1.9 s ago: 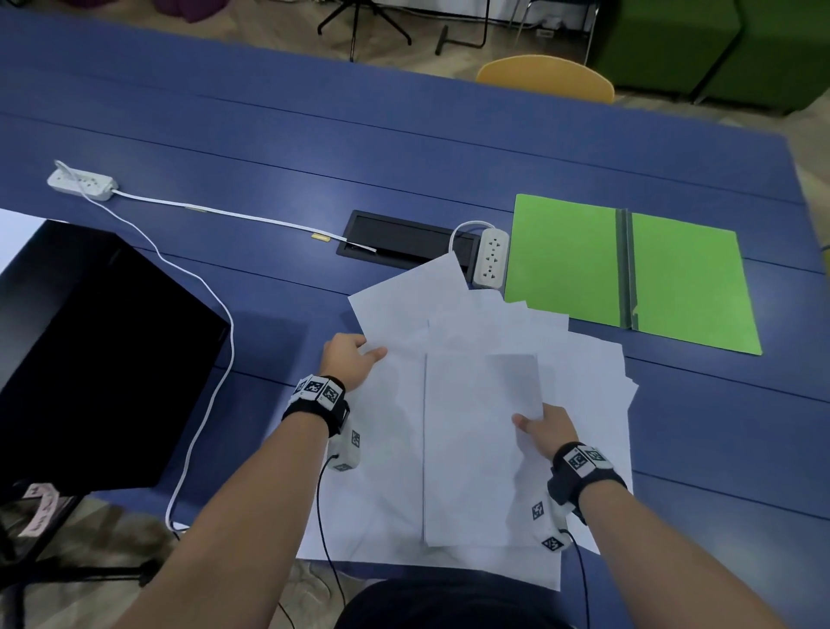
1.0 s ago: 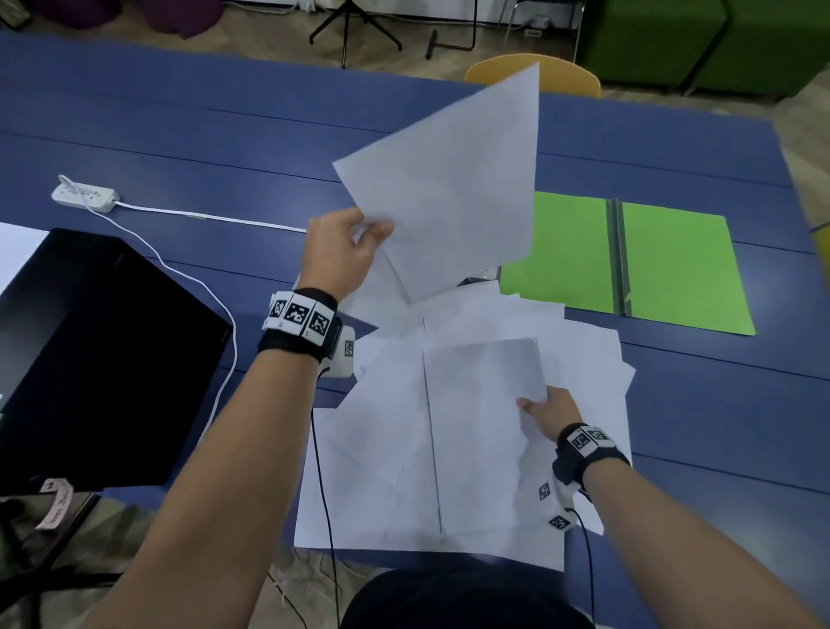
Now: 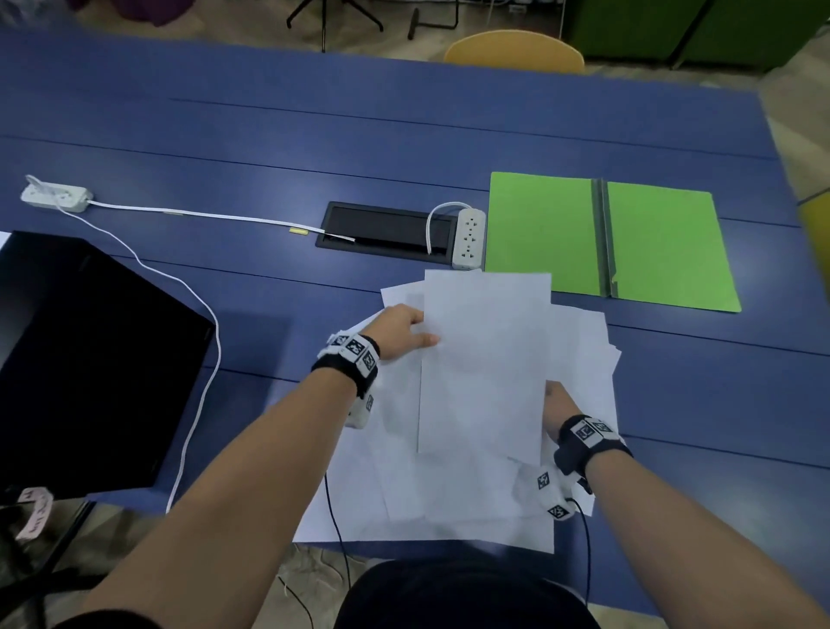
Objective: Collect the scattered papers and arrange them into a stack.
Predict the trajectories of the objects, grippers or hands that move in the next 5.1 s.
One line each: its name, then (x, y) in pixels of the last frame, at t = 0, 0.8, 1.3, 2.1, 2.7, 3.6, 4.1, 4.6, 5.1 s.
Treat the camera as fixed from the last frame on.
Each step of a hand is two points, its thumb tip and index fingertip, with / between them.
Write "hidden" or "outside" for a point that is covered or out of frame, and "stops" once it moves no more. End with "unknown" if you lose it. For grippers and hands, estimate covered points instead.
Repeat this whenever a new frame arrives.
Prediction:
stack of white papers: (477, 485) (483, 408) (486, 404) (488, 396) (488, 396) (486, 439) (492, 452) (507, 409) (509, 382)
loose white paper sheets: hidden (366, 348) (387, 356) (401, 345) (409, 327) (508, 231) (503, 396) hidden hidden
left hand: (438, 338)/(423, 338) (455, 340)/(446, 319) (403, 330)/(378, 312) (407, 313)/(390, 311) (393, 288)/(377, 299) (420, 137)/(424, 136) (459, 320)/(447, 330) (476, 328)/(470, 325) (441, 333)/(407, 318)
right hand: (524, 392)/(526, 403) (507, 401)/(520, 394) (513, 395)/(519, 382) (513, 384)/(519, 375) (515, 388)/(520, 378) (532, 394)/(535, 395) (549, 401)/(546, 412) (527, 397)/(539, 391) (554, 377)/(561, 367)

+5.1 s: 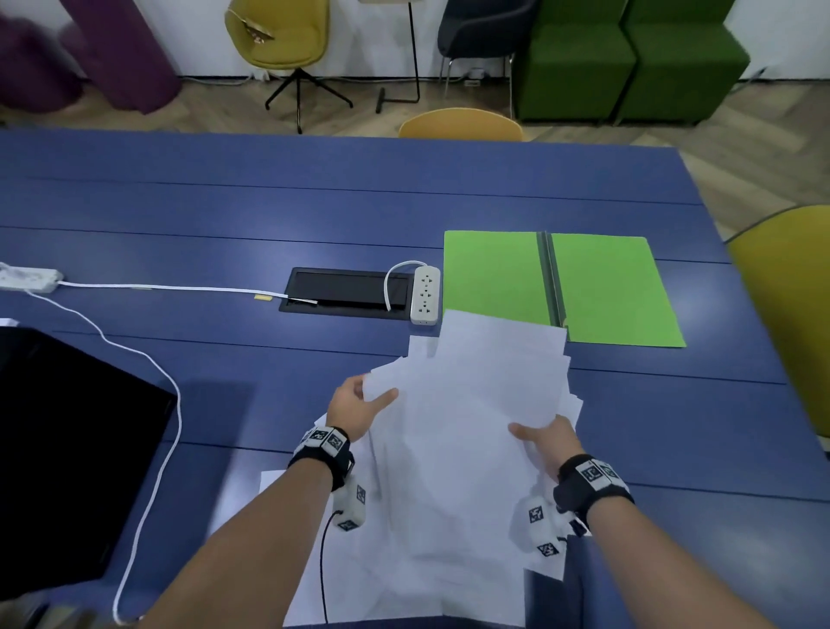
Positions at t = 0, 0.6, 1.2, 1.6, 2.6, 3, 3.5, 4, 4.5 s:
stack of white papers: (467, 434) (501, 354) (513, 357) (507, 357) (497, 362) (488, 368) (488, 356) (488, 356) (505, 341)
left hand: (396, 390)/(366, 377) (452, 370)/(436, 347) (461, 365)/(449, 355) (457, 357)/(448, 349) (453, 343)/(445, 335) (451, 347)/(441, 339) (445, 342)/(435, 331) (462, 329)/(447, 324) (438, 308)/(398, 266)
right hand: (509, 426)/(516, 415) (543, 379)/(550, 361) (549, 373)/(558, 353) (543, 370)/(553, 352) (545, 357)/(556, 337) (544, 362)/(549, 346) (546, 353)/(552, 337) (550, 326)/(549, 318) (558, 324)/(567, 328)

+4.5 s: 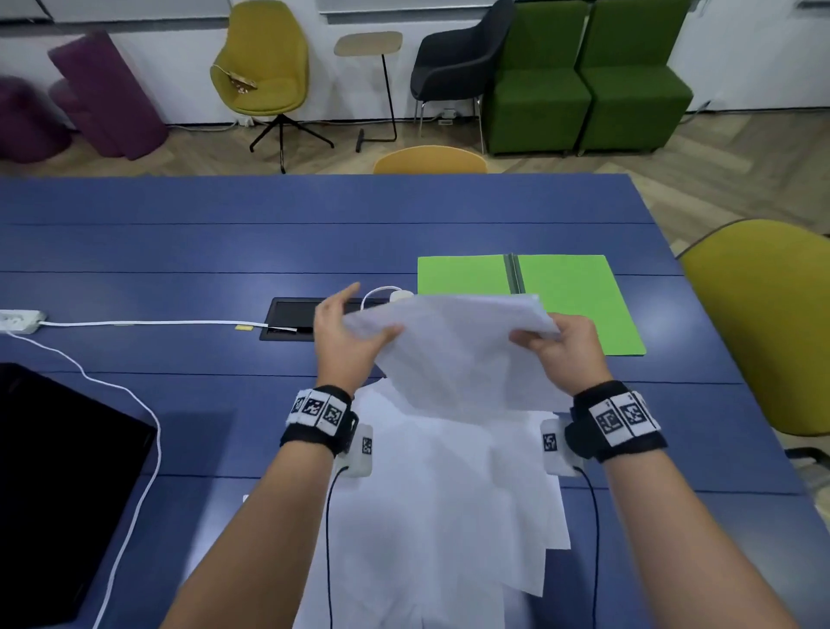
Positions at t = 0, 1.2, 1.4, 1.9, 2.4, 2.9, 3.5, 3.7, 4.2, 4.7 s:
stack of white papers: (464, 353) (476, 396) (476, 392) (475, 385) (474, 378) (465, 395) (482, 338) (488, 339) (480, 378) (474, 381)
left hand: (402, 326)/(364, 289) (421, 395)/(412, 373) (421, 381)/(415, 377) (420, 378)/(414, 374) (416, 369)/(409, 364) (418, 379)/(412, 380) (442, 343)/(422, 320) (451, 359)/(442, 347) (452, 375)/(442, 364) (452, 377)/(442, 373)
right hand: (511, 334)/(518, 337) (532, 404)/(539, 388) (526, 397)/(533, 387) (527, 391)/(532, 385) (529, 386)/(534, 387) (520, 385)/(519, 374) (517, 356)/(520, 351) (518, 361)/(524, 349) (508, 384)/(514, 365) (503, 384)/(508, 383)

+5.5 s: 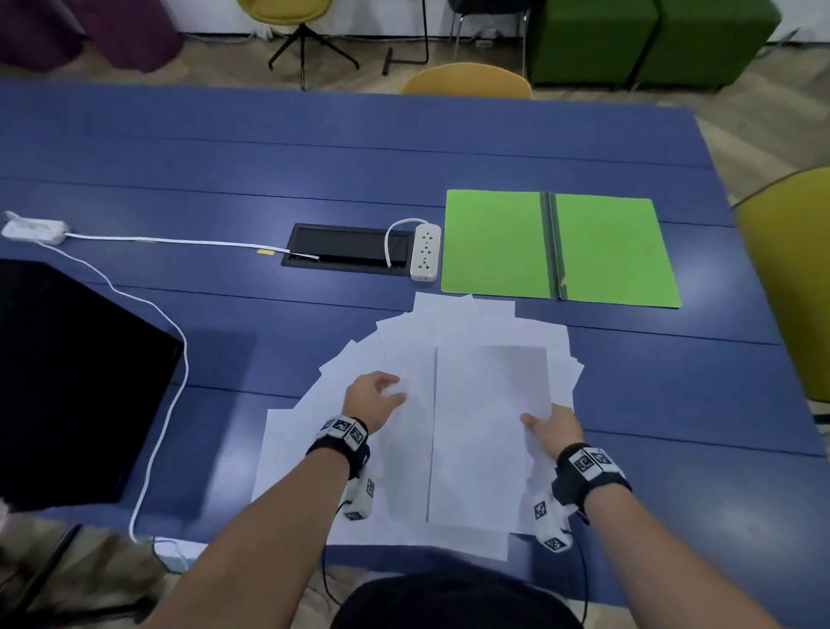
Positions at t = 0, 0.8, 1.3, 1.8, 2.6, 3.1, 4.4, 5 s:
loose white paper sheets: (384, 428) (386, 425) (393, 421) (399, 415) (412, 311) (470, 218) (492, 399) hidden
left hand: (404, 394)/(397, 381) (373, 378)/(343, 363) (392, 381)/(359, 359) (397, 370)/(385, 372) (378, 260)/(372, 269) (409, 175)/(409, 169) (465, 333)/(463, 333) (433, 328)/(435, 335)

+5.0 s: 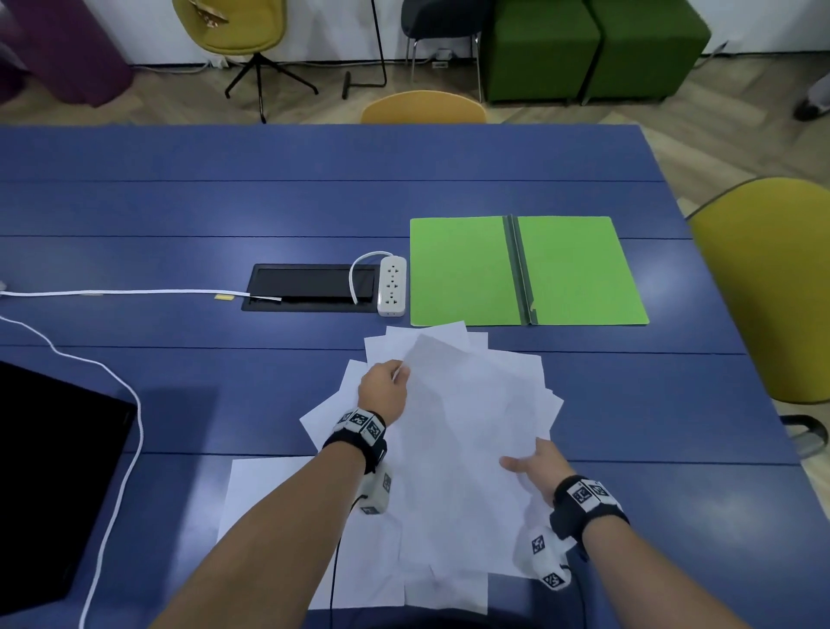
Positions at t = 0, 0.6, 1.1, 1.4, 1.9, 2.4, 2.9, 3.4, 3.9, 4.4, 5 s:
loose white paper sheets: hidden hidden (423, 339) (423, 339) (432, 338) (437, 335) (440, 334) (445, 334) (450, 333) (449, 335) (446, 351)
left hand: (404, 369)/(407, 375) (415, 395)/(383, 383) (410, 389)/(397, 390) (393, 365)/(367, 354) (400, 352)/(391, 355) (416, 343)/(408, 345) (412, 343)/(403, 345) (423, 347)/(414, 349) (437, 339)/(431, 335) (428, 337)/(416, 350) (419, 311)/(408, 310)
right hand: (499, 464)/(500, 447) (498, 445)/(496, 429) (500, 449)/(505, 441) (500, 449)/(506, 441) (500, 443)/(515, 438) (502, 441)/(523, 435) (500, 445)/(515, 437) (496, 440)/(522, 439) (496, 444)/(513, 443) stops

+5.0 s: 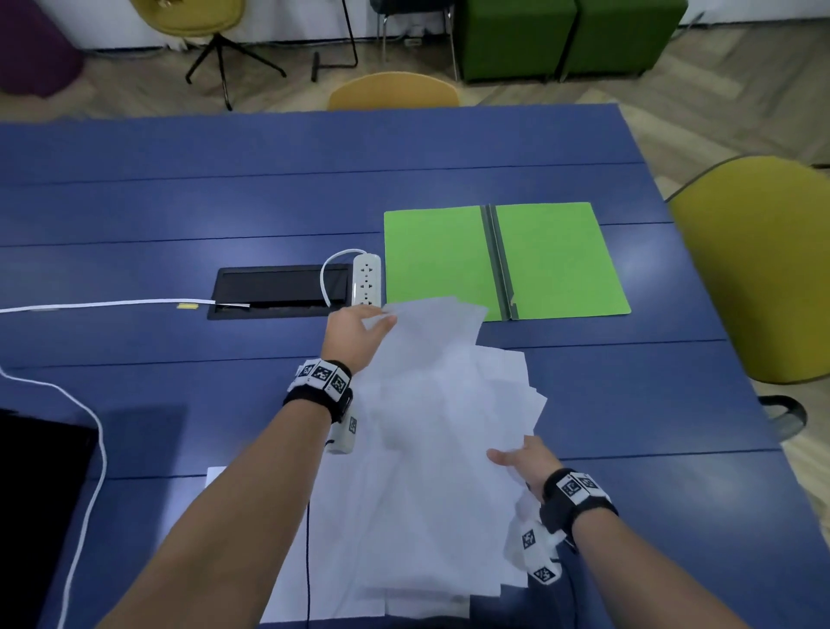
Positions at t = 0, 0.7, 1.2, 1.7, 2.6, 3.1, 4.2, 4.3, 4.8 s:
stack of white papers: (441, 469) (434, 478) (438, 501) (464, 470) (456, 404) (460, 318) (455, 336) (455, 325) (447, 327)
loose white paper sheets: (423, 357) (430, 278) (515, 291) (464, 448) hidden hidden hidden hidden hidden
left hand: (392, 316)/(382, 314) (384, 238)/(382, 235) (383, 187)/(377, 187) (422, 381)/(418, 366) (413, 340)/(403, 340) (411, 316)/(400, 309) (413, 322)/(405, 325) (412, 310)/(404, 314) (408, 301)/(386, 312)
right hand: (479, 452)/(499, 445) (483, 457)/(496, 452) (478, 450)/(493, 446) (505, 447)/(506, 452) (533, 345)/(495, 354) (498, 334)/(508, 312) (489, 333)/(497, 323) (496, 322)/(504, 311) (502, 305)/(513, 290)

